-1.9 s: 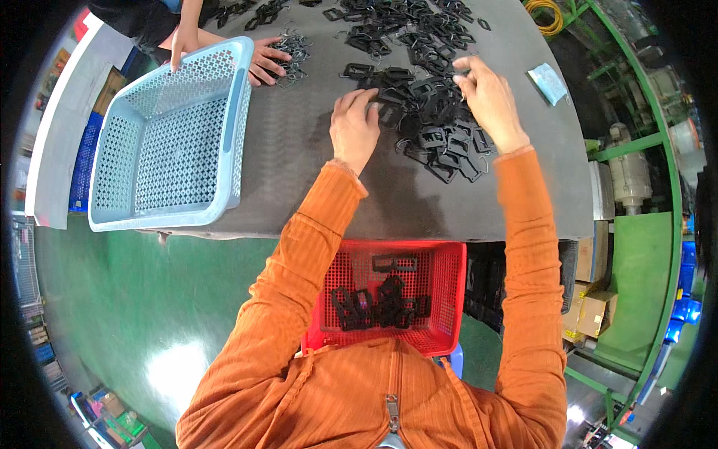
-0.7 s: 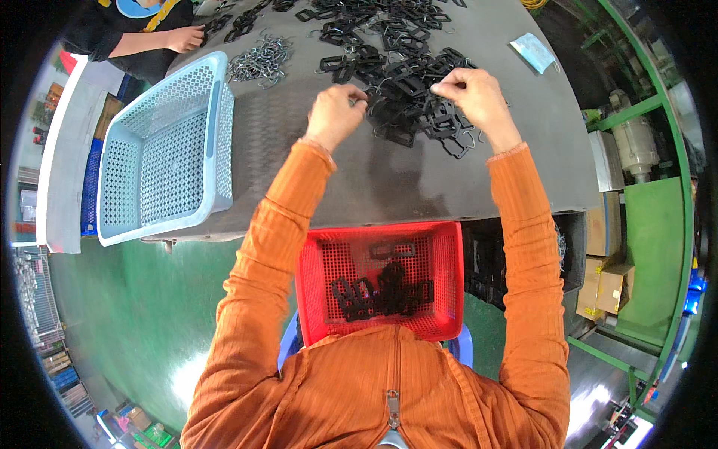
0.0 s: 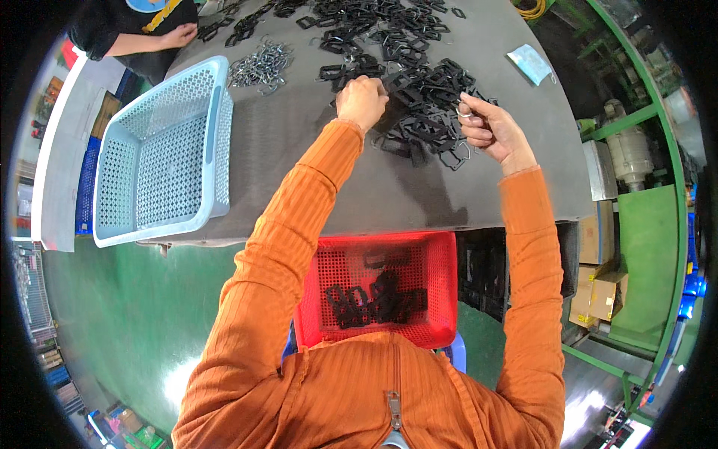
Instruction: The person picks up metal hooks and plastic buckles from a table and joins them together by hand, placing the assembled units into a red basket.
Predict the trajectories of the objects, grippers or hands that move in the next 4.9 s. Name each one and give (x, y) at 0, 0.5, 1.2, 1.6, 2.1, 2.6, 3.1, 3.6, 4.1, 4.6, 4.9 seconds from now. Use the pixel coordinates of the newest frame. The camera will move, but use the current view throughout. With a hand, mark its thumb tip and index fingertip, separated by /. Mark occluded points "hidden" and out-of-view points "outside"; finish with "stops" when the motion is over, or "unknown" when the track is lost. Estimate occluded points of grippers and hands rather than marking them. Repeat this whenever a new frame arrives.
left hand: (386, 93)/(376, 88) (357, 74)/(352, 71) (361, 90)/(359, 83) (370, 121)/(372, 116) (423, 181)/(429, 154) (378, 198)/(389, 177) (383, 118)/(393, 106) (400, 129)/(407, 113) (386, 61)/(387, 51) (401, 167)/(405, 152) (376, 147)/(385, 134)
right hand: (464, 95)/(472, 111) (448, 139)/(455, 135) (443, 98)/(449, 90) (442, 126)/(439, 118) (457, 101)/(455, 100) (436, 176)/(443, 159) (450, 121)/(456, 116) (452, 108)/(457, 103) (456, 70)/(461, 74) (425, 118)/(429, 112) (466, 81)/(469, 82)

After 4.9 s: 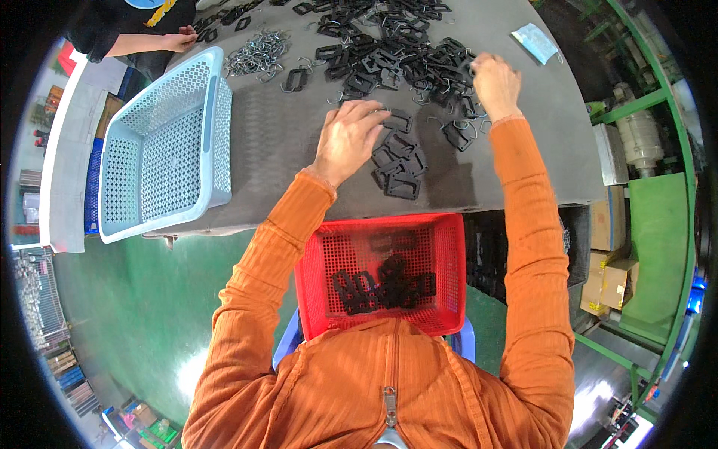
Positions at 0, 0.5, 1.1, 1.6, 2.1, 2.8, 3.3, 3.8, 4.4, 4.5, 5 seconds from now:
black plastic buckle: (295, 80) (295, 80) (295, 80) (295, 80) (298, 78) (336, 120) (302, 92) hidden hidden hidden hidden
black plastic buckle: (402, 187) (402, 187) (402, 187) (393, 204) hidden hidden hidden hidden hidden hidden hidden
black plastic buckle: (344, 105) (344, 105) (344, 105) (344, 105) (344, 105) (344, 105) (344, 105) (371, 212) hidden hidden hidden
left hand: (378, 128)/(387, 114) (396, 148)/(402, 129) (370, 161)/(373, 131) (385, 210)/(387, 176) (315, 90)/(306, 74) (340, 133)/(334, 112) (293, 90)/(290, 86) (361, 213)/(363, 210) (358, 69)/(351, 57) (360, 81)/(358, 67) (340, 87)/(343, 83)
right hand: (469, 60)/(472, 62) (458, 130)/(461, 123) (455, 141)/(458, 137) (404, 206)/(404, 176) (352, 89)/(358, 78) (400, 112)/(405, 110) (416, 114)/(423, 112) (388, 218)/(387, 214) (392, 69)/(393, 70) (387, 82)/(390, 82) (385, 53)/(382, 48)

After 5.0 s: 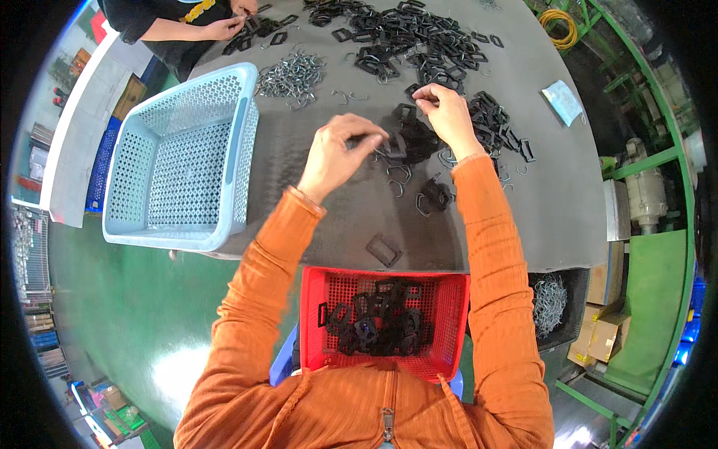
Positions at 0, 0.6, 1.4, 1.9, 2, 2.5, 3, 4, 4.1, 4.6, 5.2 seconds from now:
black plastic buckle: hidden hidden hidden hidden hidden hidden hidden (370, 103) (361, 109) (327, 102) (327, 102)
left hand: (373, 135)/(376, 131) (342, 120)/(343, 107) (325, 109)/(329, 106) (330, 124)/(336, 120) (314, 130)/(315, 123) (339, 293)/(337, 291) (343, 292)/(340, 292) (350, 94)/(352, 90) (348, 98)/(349, 91) (357, 139)/(353, 108) (344, 150)/(340, 130)
right hand: (420, 102)/(417, 96) (411, 96)/(411, 94) (369, 118)/(377, 107) (411, 96)/(418, 101) (422, 120)/(433, 127) (458, 129)/(467, 119) (380, 128)/(378, 124) (404, 107)/(405, 95) (412, 114)/(413, 102) (461, 121)/(462, 114) (465, 195)/(469, 191)

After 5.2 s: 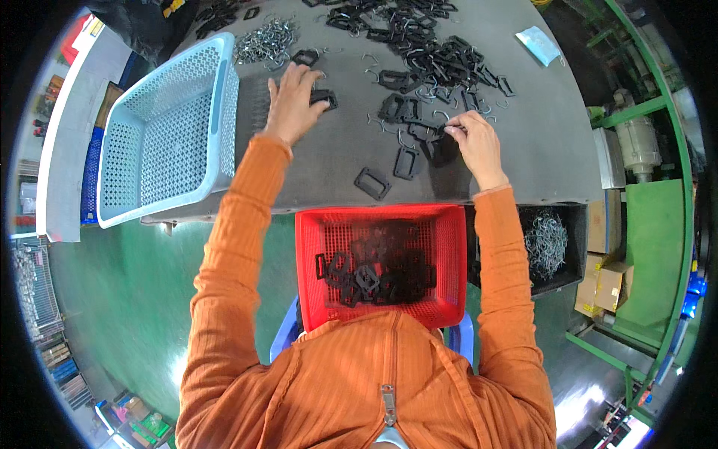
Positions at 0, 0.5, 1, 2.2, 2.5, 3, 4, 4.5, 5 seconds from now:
black plastic buckle: (323, 101) (273, 106) (273, 106) (273, 106) (273, 106) (273, 106) (273, 106) (285, 107) (296, 122)
left hand: (324, 99)/(319, 81) (396, 153)/(408, 137) (370, 156)/(373, 131) (368, 111)/(365, 81) (385, 119)/(384, 108) (382, 165)/(380, 162) (381, 221)/(384, 202) (287, 109)/(280, 92) (311, 126)/(312, 114)
right hand: (447, 128)/(452, 125) (453, 97)/(467, 113) (427, 141)/(432, 124) (442, 114)/(438, 89) (415, 87)/(411, 76) (420, 99)/(422, 95) (407, 230)/(403, 216) (313, 94)/(322, 79) (315, 74)/(328, 58)

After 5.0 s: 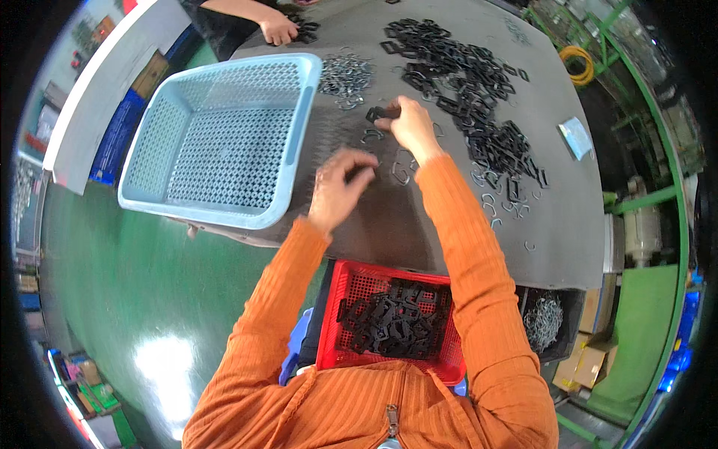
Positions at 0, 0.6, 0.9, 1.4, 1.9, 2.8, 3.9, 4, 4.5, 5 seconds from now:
black plastic buckle: hidden hidden hidden hidden hidden hidden (529, 163) (531, 167) (487, 234) (487, 234)
bunch of metal hooks: hidden hidden hidden (475, 197) (475, 190) (480, 221) hidden hidden hidden hidden
left hand: (371, 180)/(375, 169) (391, 126)/(381, 99) (439, 158)/(440, 138) (438, 160)/(446, 144) (457, 185)/(466, 174) (434, 154)/(437, 135) (442, 152)/(463, 144) (426, 149)/(445, 141) (421, 132)/(431, 119) (423, 132)/(431, 119)
right hand: (379, 125)/(395, 111) (482, 217)/(509, 198) (455, 215)/(476, 201) (500, 193)/(502, 192) (481, 194)/(480, 187) (420, 220)/(434, 192) (542, 215)/(551, 202) (530, 177)/(542, 166) (523, 130)/(526, 128) (509, 132)/(506, 129)

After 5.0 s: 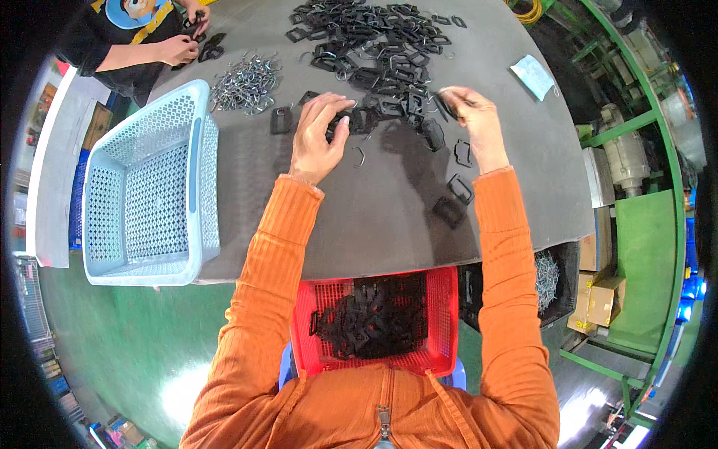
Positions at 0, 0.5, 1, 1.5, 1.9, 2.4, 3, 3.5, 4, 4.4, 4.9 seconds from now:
left hand: (344, 120)/(349, 104) (378, 148)/(381, 128) (367, 135)/(370, 118) (387, 151)/(388, 143) (376, 138)/(375, 135) (375, 135)/(374, 132) (370, 133)/(370, 129) (401, 130)/(399, 118) (416, 107)/(413, 101) (406, 117)/(391, 120) (400, 132)/(409, 144)
right hand: (447, 91)/(444, 89) (402, 128)/(400, 128) (408, 126)/(408, 125) (417, 101)/(418, 97) (455, 113)/(458, 109) (440, 99)/(446, 101) (438, 117)/(458, 126) (417, 127)/(418, 122) (453, 113)/(452, 105) (456, 129)/(451, 123) (440, 137)/(438, 132)

